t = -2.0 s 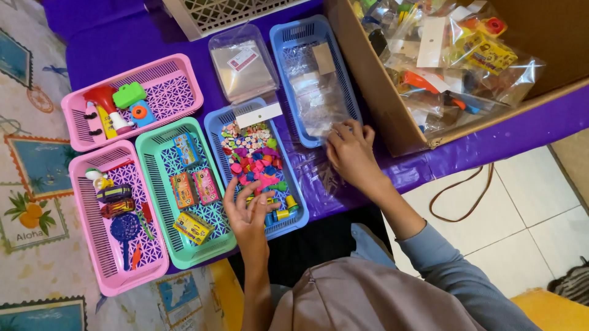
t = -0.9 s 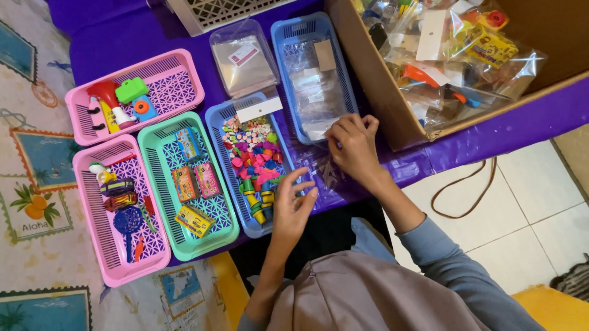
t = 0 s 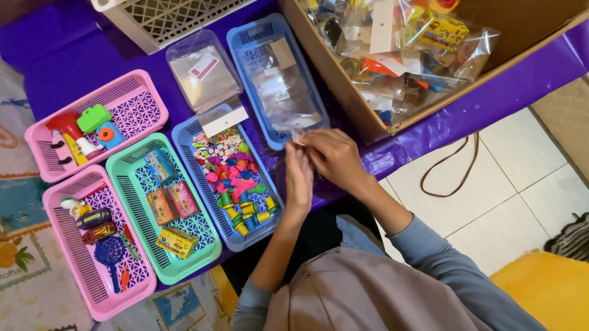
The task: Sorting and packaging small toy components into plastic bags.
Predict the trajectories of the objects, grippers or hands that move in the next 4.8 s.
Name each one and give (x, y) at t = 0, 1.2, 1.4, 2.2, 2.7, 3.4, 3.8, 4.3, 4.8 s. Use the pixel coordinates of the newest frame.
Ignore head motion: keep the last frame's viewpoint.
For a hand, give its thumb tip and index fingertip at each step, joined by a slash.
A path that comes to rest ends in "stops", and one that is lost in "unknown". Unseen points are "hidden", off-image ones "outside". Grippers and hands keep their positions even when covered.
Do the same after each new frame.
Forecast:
clear plastic bag with white header: (287, 101) (313, 213) (311, 216) (233, 228) (185, 243) (135, 283) (169, 285) (196, 281) (168, 277)
left hand: (288, 143)/(296, 129) (293, 146)/(290, 129) (301, 161)/(294, 136) (220, 247)/(216, 221) (167, 296)/(153, 274) (136, 299)/(141, 300) (171, 309)/(158, 306) (183, 283)/(182, 283) (130, 297)/(148, 286)
right hand: (310, 145)/(302, 143) (339, 244)/(335, 250) (334, 242)/(330, 248) (256, 278)/(236, 214) (206, 255)/(188, 245) (164, 287)/(150, 267) (175, 277)/(173, 272) (200, 259)/(194, 259) (199, 296)/(168, 249)

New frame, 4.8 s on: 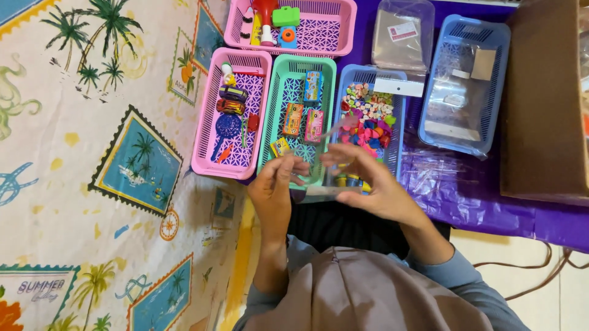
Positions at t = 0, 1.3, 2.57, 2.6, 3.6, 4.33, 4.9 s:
clear plastic bag with white header: (322, 165) (205, 191) (222, 184) (222, 184) (204, 181) (206, 176) (233, 171)
small red toy piece: (252, 122) (251, 123) (237, 161) (234, 161) (227, 187) (230, 196) hidden
blue toy strainer: (227, 127) (227, 127) (227, 127) (227, 127) (226, 130) (238, 102) (291, 120)
left hand: (288, 158)/(300, 161) (173, 189)/(190, 183) (207, 180)/(215, 177) (206, 181)/(213, 177) (196, 193)/(197, 187) (200, 189)/(200, 185) (234, 181)/(230, 176)
right hand: (334, 197)/(332, 144) (246, 130)/(243, 123) (223, 147)/(221, 151) (221, 143)/(219, 147) (232, 142)/(209, 118) (234, 117)/(221, 94) (288, 138)/(272, 106)

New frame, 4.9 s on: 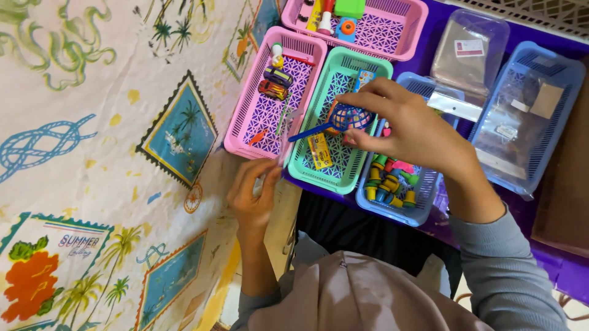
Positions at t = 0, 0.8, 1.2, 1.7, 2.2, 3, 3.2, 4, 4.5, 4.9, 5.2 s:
clear plastic bag with white header: (279, 158) (305, 166) (304, 172) (302, 171) (302, 171) (310, 139) (310, 144) (305, 150) (307, 156) stops
small red toy piece: hidden hidden (299, 195) (292, 198) (295, 205) (286, 172) (283, 178) (280, 182) stops
blue toy strainer: (348, 118) (337, 143) (318, 154) (305, 165) (307, 172) (337, 130) (322, 137) (310, 152) (315, 163) stops
left hand: (277, 169)/(274, 163) (297, 168)/(297, 162) (295, 164)/(296, 165) (291, 162)/(290, 163) (296, 163)/(287, 153) (266, 155)/(261, 143) (260, 155)/(258, 143) (254, 159)/(254, 147) (258, 157)/(257, 149) (262, 157)/(259, 149) (258, 158)/(253, 146)
right hand: (348, 137)/(338, 101) (335, 159)/(341, 131) (334, 147)/(321, 136) (309, 177)/(315, 159) (315, 165)/(316, 164) (355, 127)/(359, 123) (355, 132)/(349, 130) (353, 147)/(336, 141) (352, 148)/(331, 137) (355, 147)/(328, 140) (354, 142)/(330, 126)

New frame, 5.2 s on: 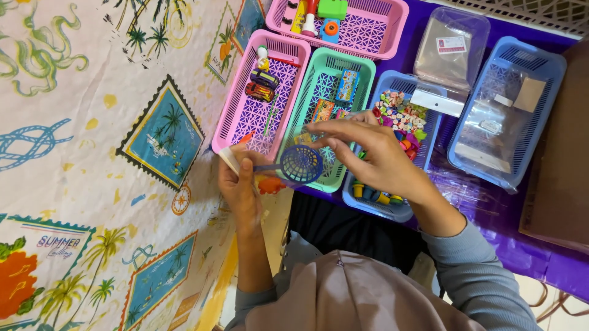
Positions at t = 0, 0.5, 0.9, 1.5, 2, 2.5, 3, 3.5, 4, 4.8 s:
clear plastic bag with white header: (287, 154) (278, 148) (264, 172) (241, 170) (239, 172) (239, 172) (252, 169) (281, 162) (313, 166) (319, 172)
small red toy piece: (270, 185) (260, 168) (240, 190) (208, 190) (205, 190) (211, 188) (218, 188) (240, 181) (274, 180) (282, 179)
blue toy strainer: (299, 164) (291, 149) (269, 174) (231, 177) (227, 178) (233, 176) (243, 175) (269, 167) (306, 171) (311, 173)
small orange toy piece: (246, 139) (246, 139) (246, 139) (246, 139) (246, 139) (246, 139) (270, 111) (348, 136) (382, 156) (332, 165)
left hand: (244, 158)/(240, 147) (241, 174)/(246, 139) (248, 177)/(247, 146) (211, 173)/(218, 159) (209, 173)/(216, 161) (216, 171)/(222, 158) (227, 167)/(234, 156) (250, 158)/(257, 147) (291, 158)/(298, 148) (299, 156)/(307, 149)
right hand: (332, 139)/(307, 124) (327, 132)/(306, 110) (298, 167)/(273, 144) (316, 121)/(298, 111) (273, 127)/(266, 120) (252, 147)/(250, 135) (284, 119)/(284, 113) (365, 142)/(365, 134) (400, 162)/(396, 158) (361, 170)/(346, 164)

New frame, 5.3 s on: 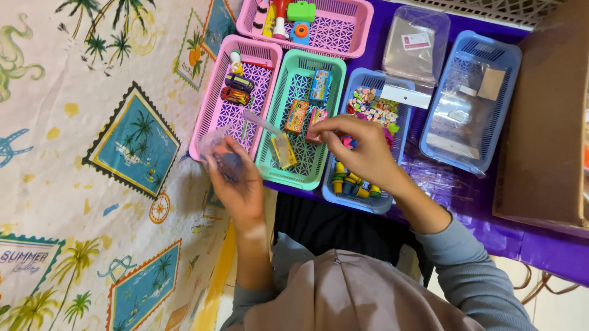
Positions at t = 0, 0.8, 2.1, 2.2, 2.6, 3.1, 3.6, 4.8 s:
clear plastic bag with white header: (241, 149) (207, 146) (226, 157) (228, 156) (228, 156) (229, 157) (230, 158) (345, 168)
small red toy piece: hidden hidden (195, 178) (197, 178) (198, 178) (199, 179) (201, 182) (312, 175)
blue toy strainer: (228, 166) (198, 164) (219, 163) (221, 163) (222, 163) (223, 164) (226, 166) (349, 175)
thin green toy stick: (246, 124) (246, 124) hidden hidden hidden (238, 117) (260, 79) (378, 157)
left hand: (205, 157)/(213, 149) (176, 160)/(182, 155) (209, 158)/(206, 147) (212, 157)/(208, 146) (213, 157)/(210, 147) (214, 157)/(210, 148) (220, 158)/(213, 152) (350, 163)/(347, 154)
right hand: (324, 133)/(308, 131) (256, 124)/(249, 120) (252, 126)/(242, 123) (239, 123)/(240, 124) (234, 119)/(239, 121) (240, 109)/(242, 109) (286, 77)/(279, 71) (414, 165)/(414, 144)

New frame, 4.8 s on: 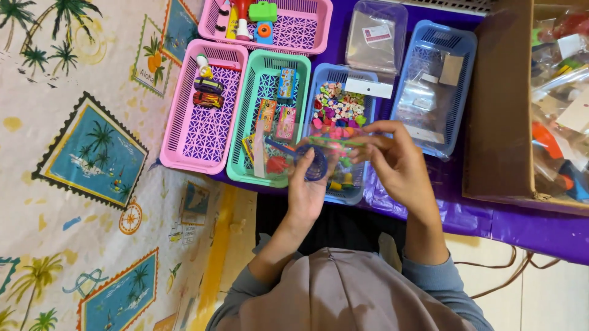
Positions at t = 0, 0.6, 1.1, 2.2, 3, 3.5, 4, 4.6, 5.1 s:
clear plastic bag with white header: (308, 156) (311, 156) (310, 156) (397, 154) (344, 178) (341, 179) (346, 191) (352, 189) (353, 180)
small red toy piece: (276, 165) (279, 165) (281, 166) (376, 185) (350, 211) (342, 213) hidden hidden hidden
blue toy strainer: (313, 163) (314, 163) (315, 162) (403, 163) (348, 191) (345, 195) hidden hidden hidden
small orange toy piece: hidden hidden hidden (369, 174) (341, 209) hidden hidden hidden hidden
thin green toy stick: (333, 142) (319, 142) (304, 140) (387, 142) (330, 181) (328, 190) hidden hidden hidden
left hand: (312, 150)/(309, 143) (314, 150)/(312, 144) (314, 150)/(316, 143) (379, 249)/(404, 228) (328, 156)/(327, 146) (332, 156)/(333, 148) (353, 180)/(358, 168) (352, 176)/(361, 165) (348, 167)/(356, 155)
right hand: (368, 146)/(365, 126) (365, 147)/(378, 116) (360, 161)/(366, 114) (434, 149)/(447, 124) (365, 164)/(351, 161) (387, 168)/(389, 164) (364, 166)/(359, 170) (369, 158)/(366, 162) (390, 144)/(389, 147)

